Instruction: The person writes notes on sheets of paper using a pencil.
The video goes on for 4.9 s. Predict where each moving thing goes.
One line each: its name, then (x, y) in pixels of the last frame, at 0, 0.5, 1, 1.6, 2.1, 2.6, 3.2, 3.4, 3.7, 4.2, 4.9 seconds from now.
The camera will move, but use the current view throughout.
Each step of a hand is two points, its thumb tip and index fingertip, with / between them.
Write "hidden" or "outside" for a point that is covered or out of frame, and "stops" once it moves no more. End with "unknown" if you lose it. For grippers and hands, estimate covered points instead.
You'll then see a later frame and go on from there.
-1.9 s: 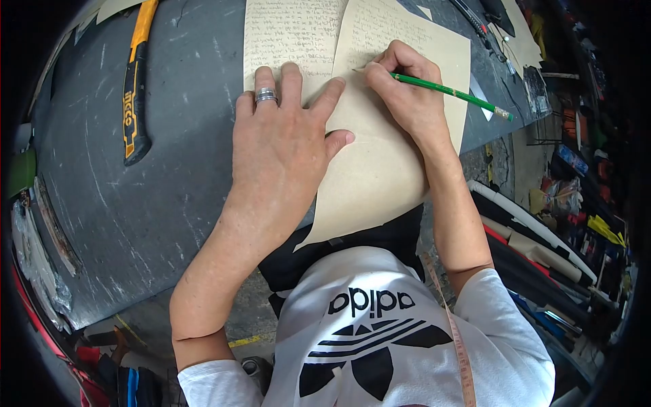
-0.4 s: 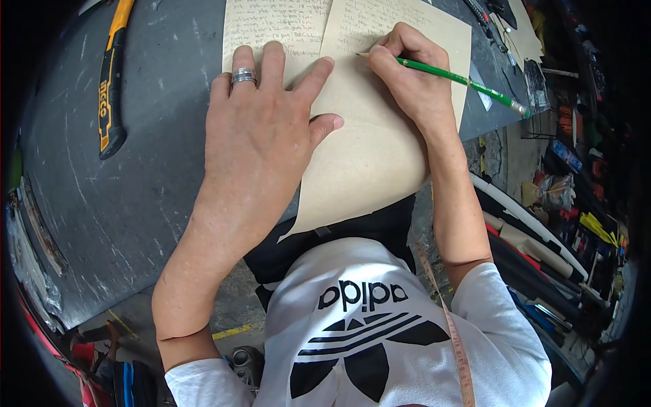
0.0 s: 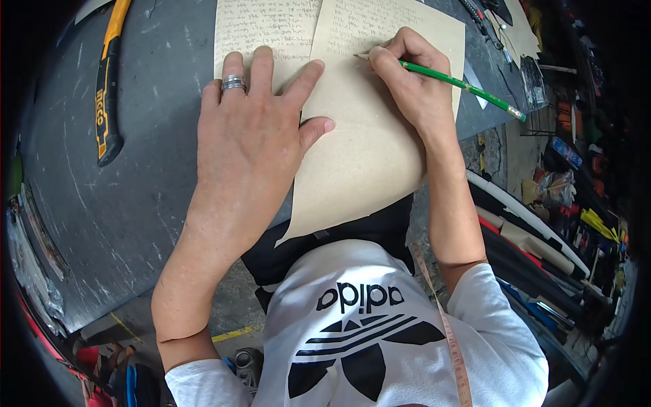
large beige paper sheet, partly written: (368, 107) (367, 107) (366, 108) (367, 108) (371, 108) (375, 109) (380, 124) (381, 122) (382, 116) (383, 112) (381, 108)
right hand: (371, 55)/(387, 69) (370, 58)/(386, 71) (373, 60)/(389, 72) (379, 57)/(394, 69) (379, 58)/(396, 72) (396, 41)/(402, 53) (383, 44)/(393, 52) (383, 46)/(393, 55) (380, 47)/(391, 58) unknown

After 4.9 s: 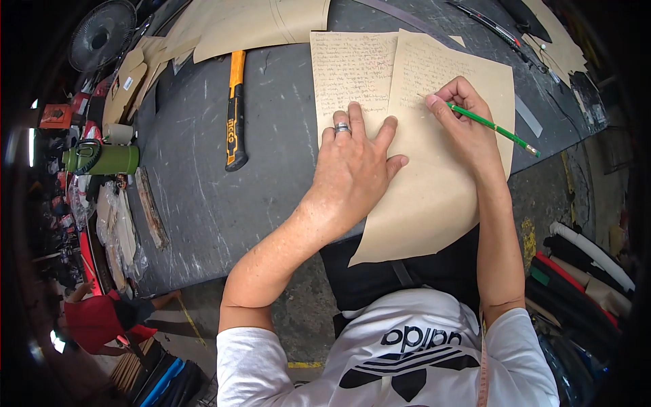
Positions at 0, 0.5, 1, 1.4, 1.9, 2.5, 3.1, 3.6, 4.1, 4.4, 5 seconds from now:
green pencil: (479, 119) (479, 119) (479, 120) (478, 119) (479, 119) (479, 119) (511, 133) (514, 133) (515, 133) (507, 128) (512, 124)

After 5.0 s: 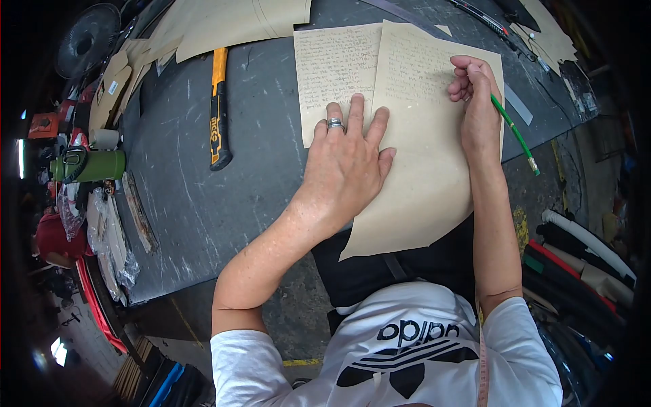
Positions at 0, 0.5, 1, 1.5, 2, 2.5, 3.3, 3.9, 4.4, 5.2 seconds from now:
green pencil: (503, 112) (500, 110) (485, 101) (486, 123) (478, 118) (474, 119) (476, 117) (479, 118) (478, 116) (484, 115)
right hand: (473, 66)/(449, 61) (466, 68)/(448, 61) (440, 68)/(437, 67) (429, 104)/(436, 105) (419, 106)/(431, 114) (417, 105)/(428, 113) (418, 106)/(431, 114) (421, 106)/(434, 114) (422, 106)/(433, 114) (427, 105)/(439, 114)

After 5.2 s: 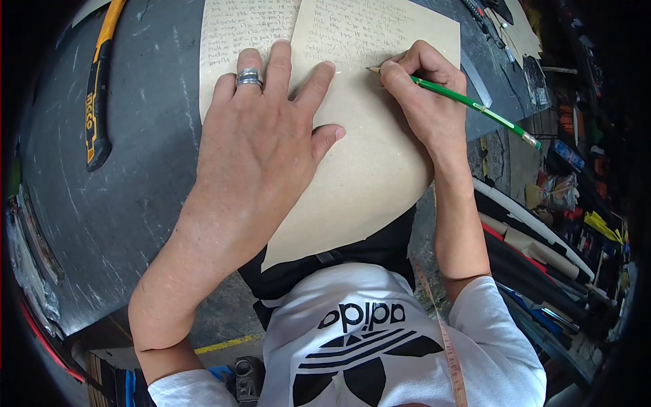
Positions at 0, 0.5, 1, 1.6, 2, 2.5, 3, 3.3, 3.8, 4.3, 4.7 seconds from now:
green pencil: (457, 97) (459, 98) (460, 95) (449, 88) (461, 84) (467, 98) (463, 99) (466, 101) (471, 102) (473, 101) (468, 108)
right hand: (382, 70)/(396, 83) (386, 71)/(399, 84) (385, 67)/(403, 84) (375, 60)/(388, 76) (392, 55)/(401, 65) (395, 72)/(406, 82) (391, 77)/(405, 88) (391, 76)/(404, 88) (394, 76)/(410, 89) (406, 76)/(420, 88) (405, 79)/(419, 92)

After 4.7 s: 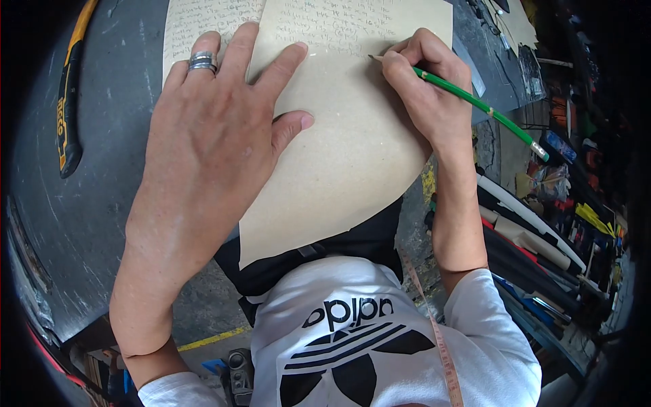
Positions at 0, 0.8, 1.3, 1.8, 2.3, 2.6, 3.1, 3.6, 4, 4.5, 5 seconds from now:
green pencil: (461, 94) (469, 94) (472, 92) (489, 77) (488, 80) (473, 98) (457, 90) (455, 95) (447, 105) (450, 116) (448, 116)
large beige paper sheet, partly written: (342, 94) (341, 94) (342, 95) (348, 99) (352, 103) (354, 106) (343, 95) (347, 94) (349, 96) stops
right hand: (390, 61)/(406, 75) (395, 63)/(411, 76) (401, 62)/(416, 75) (458, 44)/(461, 55) (445, 33)/(444, 37) (415, 36)/(414, 40) (388, 38)/(391, 43) (378, 42)/(384, 44) (376, 53)/(385, 54) (380, 64)/(388, 67) unknown

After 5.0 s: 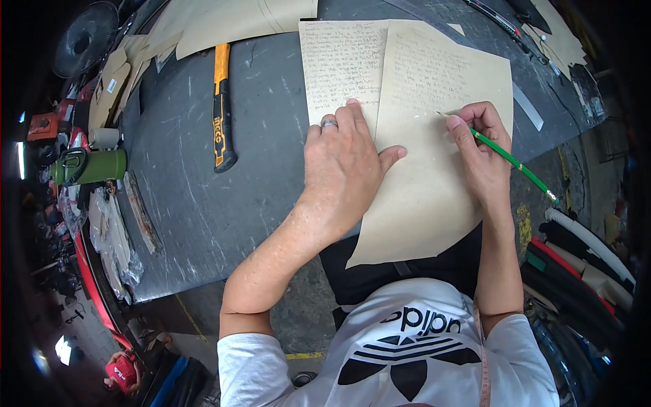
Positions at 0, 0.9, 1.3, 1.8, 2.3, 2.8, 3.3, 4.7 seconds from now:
green pencil: (500, 150) (497, 151) (494, 146) (495, 155) (496, 167) (496, 179) (494, 167) (494, 145)
left hand: (401, 153)/(350, 104) (400, 153)/(350, 103) (401, 152)/(351, 103) (398, 155)/(382, 112) (397, 152)/(383, 112) (399, 154)/(389, 113) (399, 153)/(389, 112) (397, 151)/(384, 109)

